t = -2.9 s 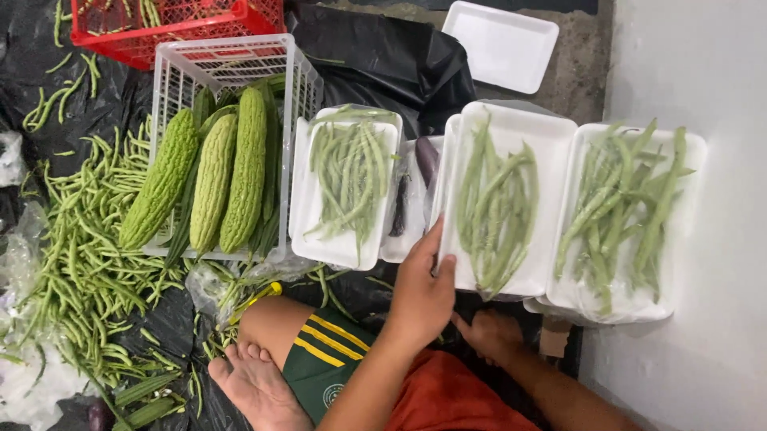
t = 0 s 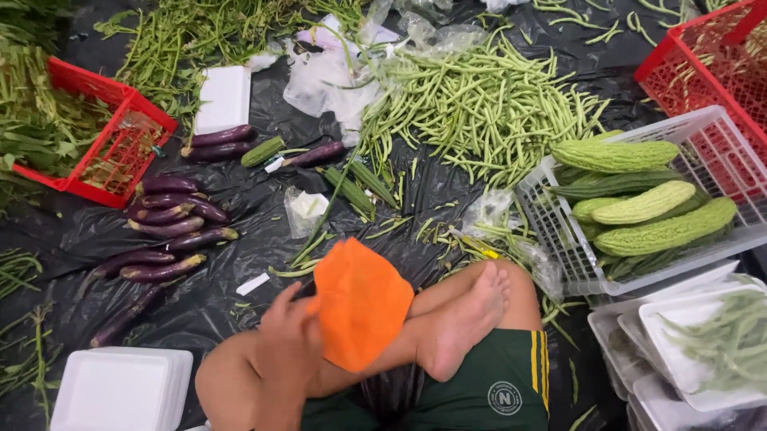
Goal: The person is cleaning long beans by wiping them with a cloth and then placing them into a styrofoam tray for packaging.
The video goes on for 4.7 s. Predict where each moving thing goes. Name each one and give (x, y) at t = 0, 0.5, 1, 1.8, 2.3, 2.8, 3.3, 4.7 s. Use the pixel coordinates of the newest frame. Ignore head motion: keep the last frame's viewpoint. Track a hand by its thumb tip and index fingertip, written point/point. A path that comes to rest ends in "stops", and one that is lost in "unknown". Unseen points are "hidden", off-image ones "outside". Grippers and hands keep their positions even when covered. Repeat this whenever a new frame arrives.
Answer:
orange cloth: (361, 304) (295, 340) (347, 366) (439, 367) (410, 316) (394, 361) (384, 394) (393, 348)
left hand: (313, 324)/(318, 305) (305, 365)/(305, 355) (436, 424)/(458, 405) (410, 430)/(419, 425) (270, 352)/(266, 339) (207, 402)/(217, 405) (383, 408)/(386, 403) (325, 392)/(301, 402)

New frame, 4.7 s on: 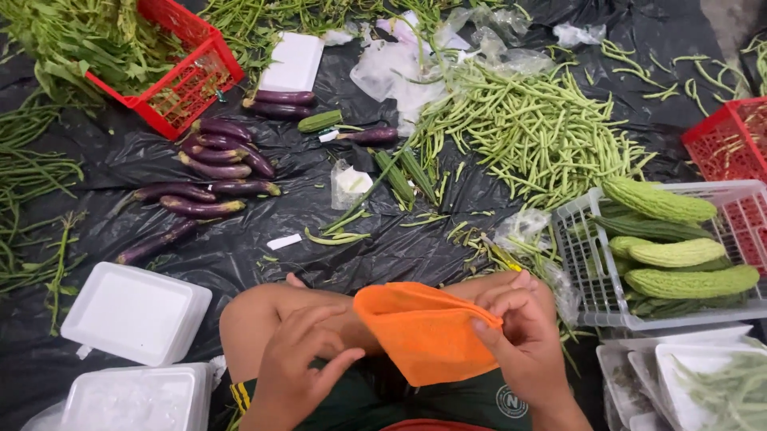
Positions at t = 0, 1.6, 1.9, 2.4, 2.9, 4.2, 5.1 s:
orange cloth: (429, 332) (398, 395) (413, 352) (386, 351) (411, 341) (394, 340) (569, 386)
left hand: (359, 358)/(336, 361) (453, 356)/(474, 316) (305, 398)/(313, 399) outside/(347, 410) (381, 395)/(380, 388) (345, 350)/(336, 302) (358, 313)/(372, 291)
right hand: (476, 328)/(491, 321) (486, 386)/(496, 376) (542, 401)/(546, 389) (451, 392)/(439, 385) (473, 325)/(465, 313) (442, 327)/(423, 321) (593, 368)/(566, 333)

